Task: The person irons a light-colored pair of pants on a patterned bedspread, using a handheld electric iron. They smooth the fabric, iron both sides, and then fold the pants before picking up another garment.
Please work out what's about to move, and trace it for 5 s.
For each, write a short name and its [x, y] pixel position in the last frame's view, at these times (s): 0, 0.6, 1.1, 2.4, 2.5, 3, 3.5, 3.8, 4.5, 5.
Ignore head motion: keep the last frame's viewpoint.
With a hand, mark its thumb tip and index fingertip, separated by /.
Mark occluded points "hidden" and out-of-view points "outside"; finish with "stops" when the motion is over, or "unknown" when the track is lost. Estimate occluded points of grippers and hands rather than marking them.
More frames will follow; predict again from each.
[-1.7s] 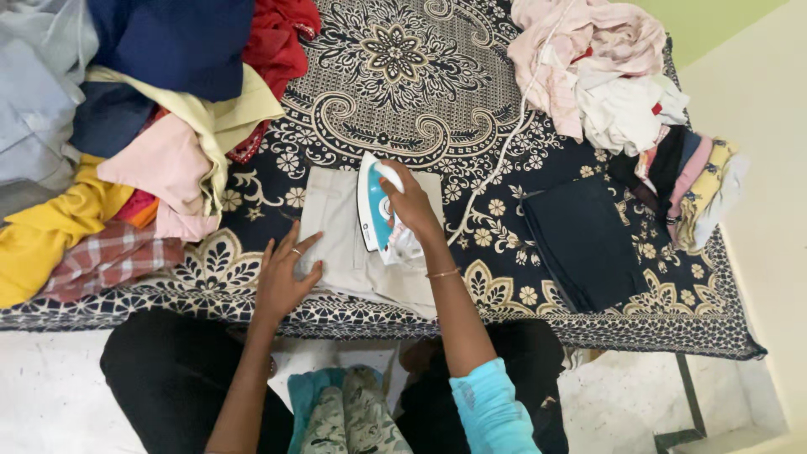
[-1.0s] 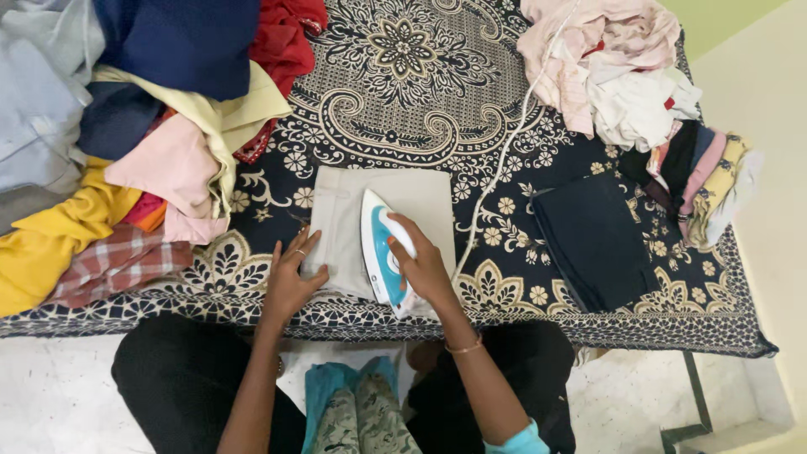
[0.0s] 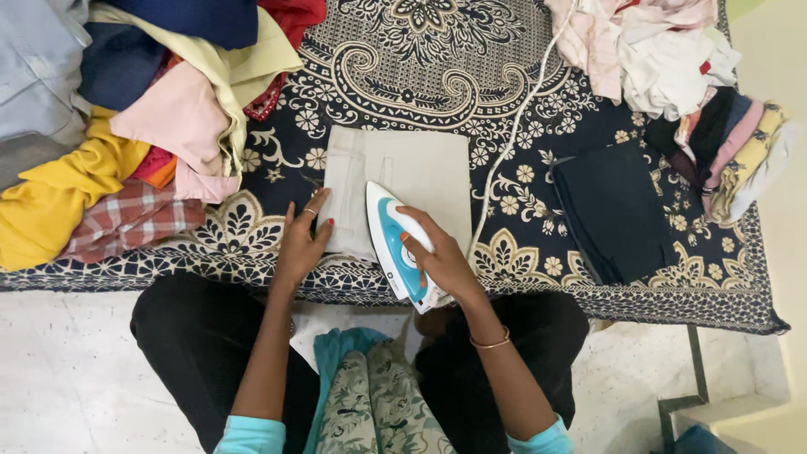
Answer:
white and teal electric iron: [402, 246] [384, 150] [419, 242] [465, 266] [461, 255] [454, 152] [457, 224] [467, 251] [452, 144] [454, 200]
left hand: [330, 223]/[327, 191] [337, 224]/[331, 194] [345, 227]/[325, 195] [339, 225]/[345, 201] [341, 228]/[343, 202] [343, 225]/[345, 198] [340, 224]/[340, 199] stops
right hand: [399, 236]/[394, 208] [383, 123]/[384, 101] [416, 238]/[411, 209] [467, 257]/[462, 232] [466, 244]/[464, 218] [461, 129]/[466, 110] [464, 208]/[466, 183] [471, 238]/[471, 212] [459, 119]/[463, 100] [457, 180]/[460, 157]

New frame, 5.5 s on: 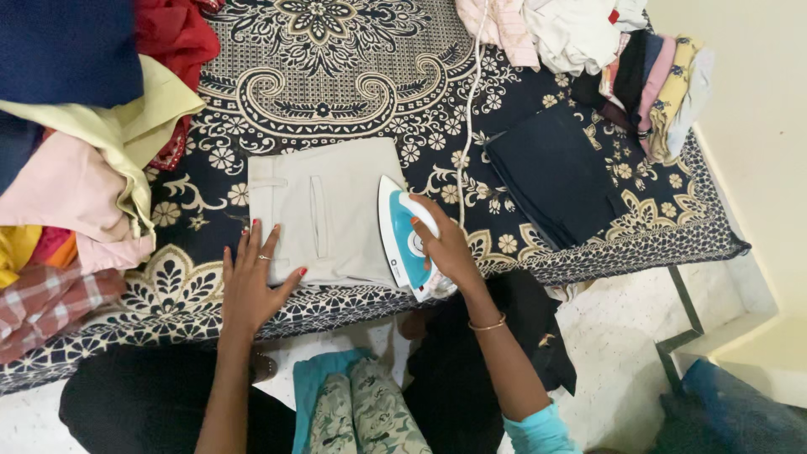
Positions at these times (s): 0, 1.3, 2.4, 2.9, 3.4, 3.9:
white and teal electric iron: [409, 237] [402, 253] [376, 210] [385, 246] [355, 150] [376, 257]
left hand: [304, 272]/[276, 227] [281, 261]/[274, 227] stops
right hand: [412, 222]/[409, 198] [399, 240]/[394, 215] [371, 192]/[368, 166] [384, 236]/[379, 210] [351, 121]/[354, 102] [376, 244]/[369, 217]

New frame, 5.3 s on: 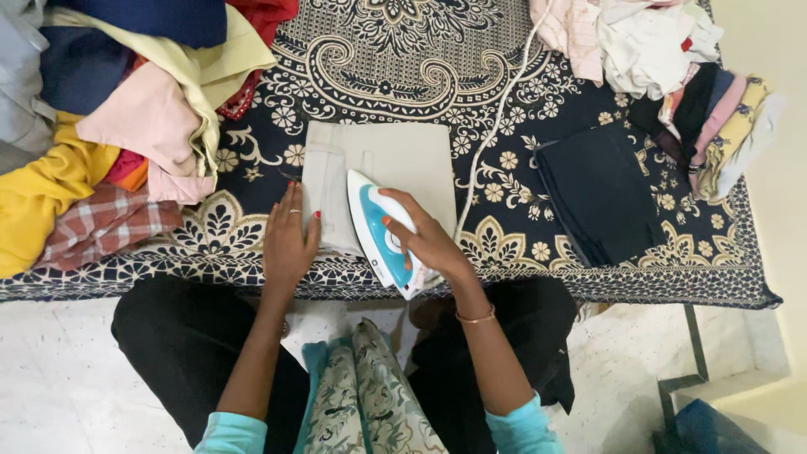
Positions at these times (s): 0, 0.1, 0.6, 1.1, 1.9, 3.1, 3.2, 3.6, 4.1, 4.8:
white and teal electric iron: [385, 232] [387, 239] [365, 148] [378, 217] [357, 136] [342, 138] [345, 147] [405, 223] [434, 154] [459, 235]
left hand: [314, 215]/[297, 187] [312, 214]/[296, 186] [315, 212]/[300, 189] [314, 214]/[297, 189] [300, 205]/[301, 189] [283, 201]/[303, 192] [291, 202]/[302, 193] [311, 222]/[299, 200] [313, 218]/[301, 196] [325, 230]/[335, 208]
right hand: [383, 222]/[379, 192] [386, 229]/[382, 201] [364, 125]/[369, 101] [378, 209]/[373, 180] [357, 112]/[363, 88] [343, 106]/[348, 86] [345, 116]/[351, 96] [398, 213]/[397, 186] [441, 134]/[449, 116] [462, 221]/[460, 197]

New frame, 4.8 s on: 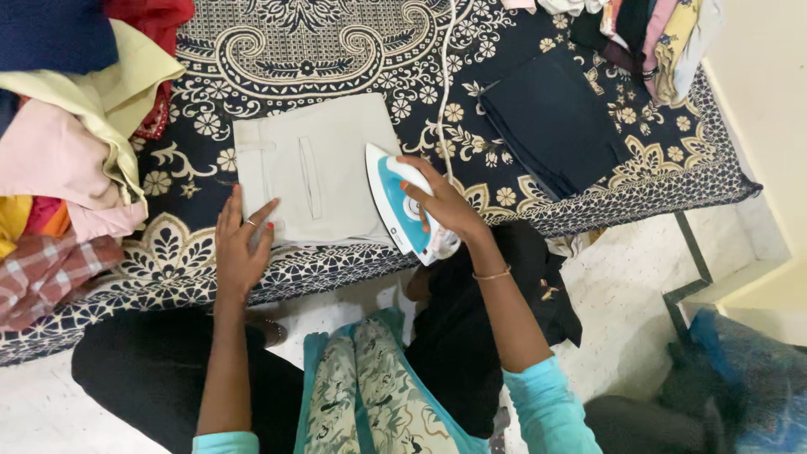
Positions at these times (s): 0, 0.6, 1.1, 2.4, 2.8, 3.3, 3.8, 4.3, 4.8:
white and teal electric iron: [403, 202] [393, 147] [390, 135] [352, 138] [366, 206] [346, 113] [356, 170] [352, 158] [350, 125]
right hand: [401, 187]/[397, 162] [399, 128]/[397, 107] [394, 113]/[392, 93] [348, 117]/[351, 93] [361, 191]/[360, 166] [343, 87]/[347, 64] [356, 155]/[353, 130] [352, 141]/[352, 118] [345, 99]/[347, 76]

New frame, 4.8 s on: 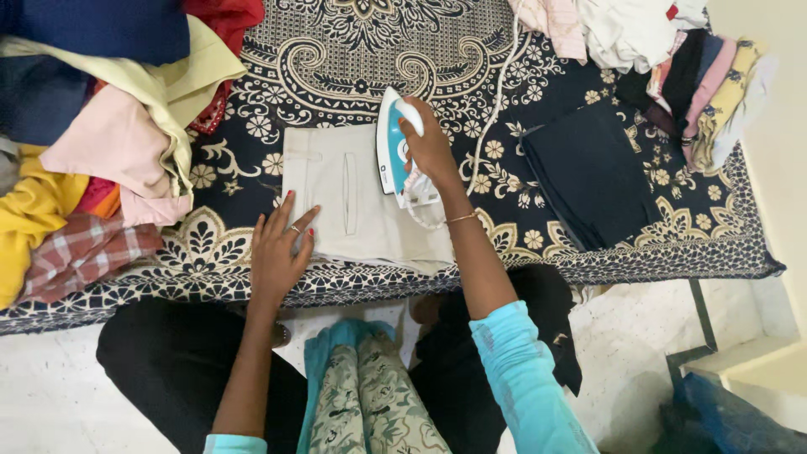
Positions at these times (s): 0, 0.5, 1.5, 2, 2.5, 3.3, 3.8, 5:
white and teal electric iron: [400, 146] [425, 229] [400, 191] [395, 181] [376, 137] [351, 161] [344, 145] [344, 161]
left hand: [308, 233]/[316, 207] [306, 235]/[314, 209] [302, 228]/[288, 189] [310, 228]/[305, 192] [305, 229]/[302, 194] [308, 233]/[302, 198] [292, 224]/[286, 197] [308, 227]/[307, 204]
right hand: [400, 121]/[404, 99] [426, 218]/[426, 192] [402, 175]/[404, 149] [397, 163]/[401, 141] [375, 107]/[377, 88] [351, 143]/[356, 118] [335, 116]/[338, 94] [337, 138]/[340, 114]

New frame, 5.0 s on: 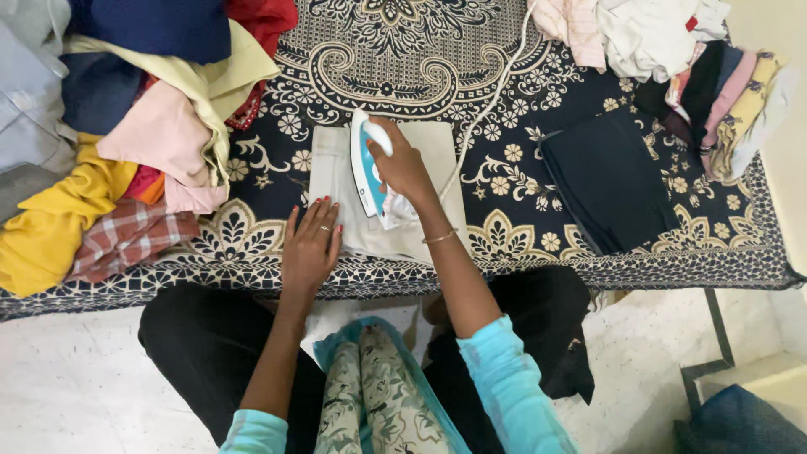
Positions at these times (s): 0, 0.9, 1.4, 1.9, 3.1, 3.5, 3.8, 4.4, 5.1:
white and teal electric iron: [373, 168] [432, 147] [452, 204] [464, 219] [427, 235] [415, 147] [418, 148] [421, 223] [398, 157]
left hand: [337, 230]/[336, 208] [337, 232]/[337, 211] [334, 232]/[334, 213] [332, 233]/[333, 212] [327, 230]/[313, 194] stops
right hand: [369, 145]/[371, 123] [436, 122]/[442, 105] [454, 188]/[456, 166] [470, 202]/[471, 183] [427, 219]/[427, 195] [422, 126]/[426, 107] [420, 125]/[425, 107] [422, 212]/[422, 188] [393, 133]/[392, 113]

